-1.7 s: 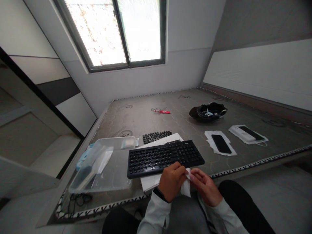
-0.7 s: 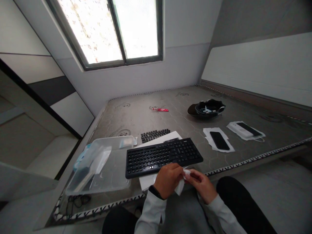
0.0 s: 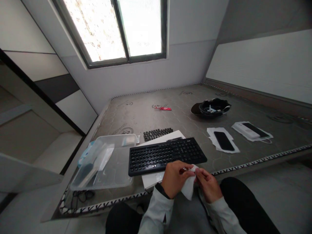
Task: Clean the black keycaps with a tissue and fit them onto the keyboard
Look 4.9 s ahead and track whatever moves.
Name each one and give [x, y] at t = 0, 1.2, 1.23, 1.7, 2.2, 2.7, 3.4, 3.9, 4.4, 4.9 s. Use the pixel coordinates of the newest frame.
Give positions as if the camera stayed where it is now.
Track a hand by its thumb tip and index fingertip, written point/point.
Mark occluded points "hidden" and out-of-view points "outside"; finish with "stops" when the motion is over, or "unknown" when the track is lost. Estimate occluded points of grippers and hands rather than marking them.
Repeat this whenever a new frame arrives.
white tissue: [189, 185] [191, 182] [190, 182] [191, 186] [192, 184] [190, 181] [162, 165] [148, 157] [150, 160] [147, 153]
black keycap: hidden hidden hidden hidden hidden hidden [194, 171] [185, 171] [185, 171] [165, 158]
left hand: [195, 174]/[195, 168] [186, 167]/[189, 170] [186, 167]/[189, 170] [190, 176]/[191, 175] [188, 173]/[189, 172] [184, 168]/[186, 168] [156, 155]/[156, 155] [180, 170]/[178, 162] [188, 175]/[186, 170] [166, 161]/[166, 159]
right hand: [196, 170]/[194, 175] [190, 171]/[191, 165] [190, 172]/[191, 165] [190, 172]/[188, 169] [191, 171]/[187, 168] [190, 171]/[189, 167] [195, 168]/[191, 169] [187, 171]/[184, 168] [189, 175]/[185, 166] [185, 177]/[180, 172]

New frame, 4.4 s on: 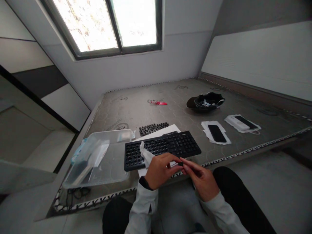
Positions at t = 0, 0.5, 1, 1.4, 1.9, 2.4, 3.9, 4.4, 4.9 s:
white tissue: [146, 155] [143, 148] [150, 160] [151, 160] [152, 159] [154, 158] [153, 158] [153, 158] [156, 160]
black keycap: [180, 164] [161, 152] [146, 144] [148, 142] [150, 141] [151, 140] [151, 140] [151, 141] hidden
left hand: [183, 168]/[182, 163] [162, 155]/[162, 153] [146, 145]/[147, 143] [149, 143]/[149, 141] [151, 141]/[151, 140] [151, 139]/[152, 138] [151, 140]/[152, 139] [151, 141]/[152, 139] [152, 143]/[152, 140]
right hand: [184, 167]/[180, 159] [180, 169]/[176, 165] [180, 171]/[175, 168] stops

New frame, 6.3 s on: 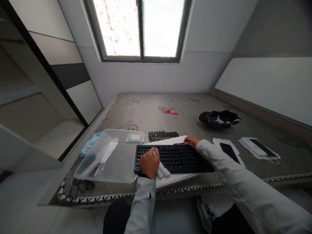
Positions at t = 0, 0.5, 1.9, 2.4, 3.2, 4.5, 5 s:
black keycap puller tool: [182, 144] [180, 141] [191, 140] [185, 138] [178, 137] [172, 135] hidden
left hand: [156, 150]/[156, 154] [168, 151]/[166, 147] [165, 149]/[165, 153] [163, 150]/[163, 155] [163, 151]/[164, 151] [164, 150]/[165, 146] [166, 150]/[165, 147]
right hand: [185, 144]/[184, 144] [182, 144]/[183, 144] [191, 131]/[188, 140] [184, 131]/[181, 141] [176, 129]/[174, 138] [167, 132]/[168, 137] unknown

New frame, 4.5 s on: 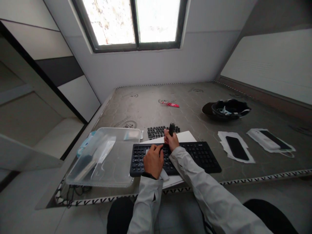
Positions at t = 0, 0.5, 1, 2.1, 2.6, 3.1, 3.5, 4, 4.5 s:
black keycap puller tool: [171, 132] hidden hidden [182, 136] [196, 135] [192, 145] [183, 149] [180, 148] [178, 145]
black keycap: hidden hidden hidden [167, 148] [174, 154] [177, 157] [170, 148] [167, 149] [167, 150]
left hand: [163, 150]/[163, 146] [165, 150]/[164, 146] [165, 149]/[166, 147] [166, 149]/[168, 147] [174, 156]/[174, 152] [176, 159]/[176, 156] [167, 150]/[168, 147] stops

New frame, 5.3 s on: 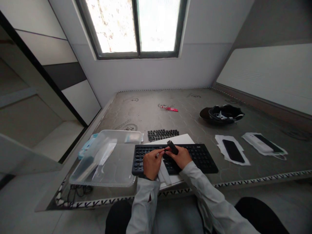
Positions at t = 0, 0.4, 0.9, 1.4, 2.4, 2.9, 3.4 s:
white tissue: [163, 172] [163, 169] [163, 168] [162, 168] [162, 168] [162, 168] [168, 181]
black keycap puller tool: [173, 148] [168, 143] [167, 144] [163, 145] [165, 154] [186, 135] [183, 135]
left hand: [162, 152]/[164, 149] [158, 152]/[160, 148] [158, 152]/[160, 149] [158, 151]/[160, 148] [153, 151]/[154, 148] [157, 152]/[158, 148] [168, 157]/[169, 149]
right hand: [167, 151]/[166, 148] [166, 147]/[164, 145] [165, 148]/[164, 146] [165, 148]/[164, 146] [166, 153]/[163, 148] [180, 134]/[179, 138] [181, 129]/[181, 139]

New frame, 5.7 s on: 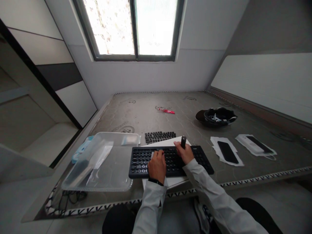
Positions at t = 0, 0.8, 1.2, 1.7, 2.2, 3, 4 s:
white tissue: [165, 182] [161, 176] [160, 176] [161, 176] [161, 176] [162, 178] [161, 174]
black keycap puller tool: [183, 143] [176, 151] [177, 150] [176, 152] [174, 153] [174, 151] [167, 149]
left hand: [164, 155]/[164, 154] [163, 152]/[164, 149] [162, 153]/[161, 146] [164, 155]/[160, 152] [164, 155]/[163, 152] [165, 158]/[168, 152] [158, 155]/[161, 152]
right hand: [175, 142]/[179, 150] [167, 153]/[165, 147] [165, 153]/[165, 151] [165, 153]/[164, 151] [166, 155]/[164, 153] [167, 156]/[165, 153] [166, 150]/[164, 148]

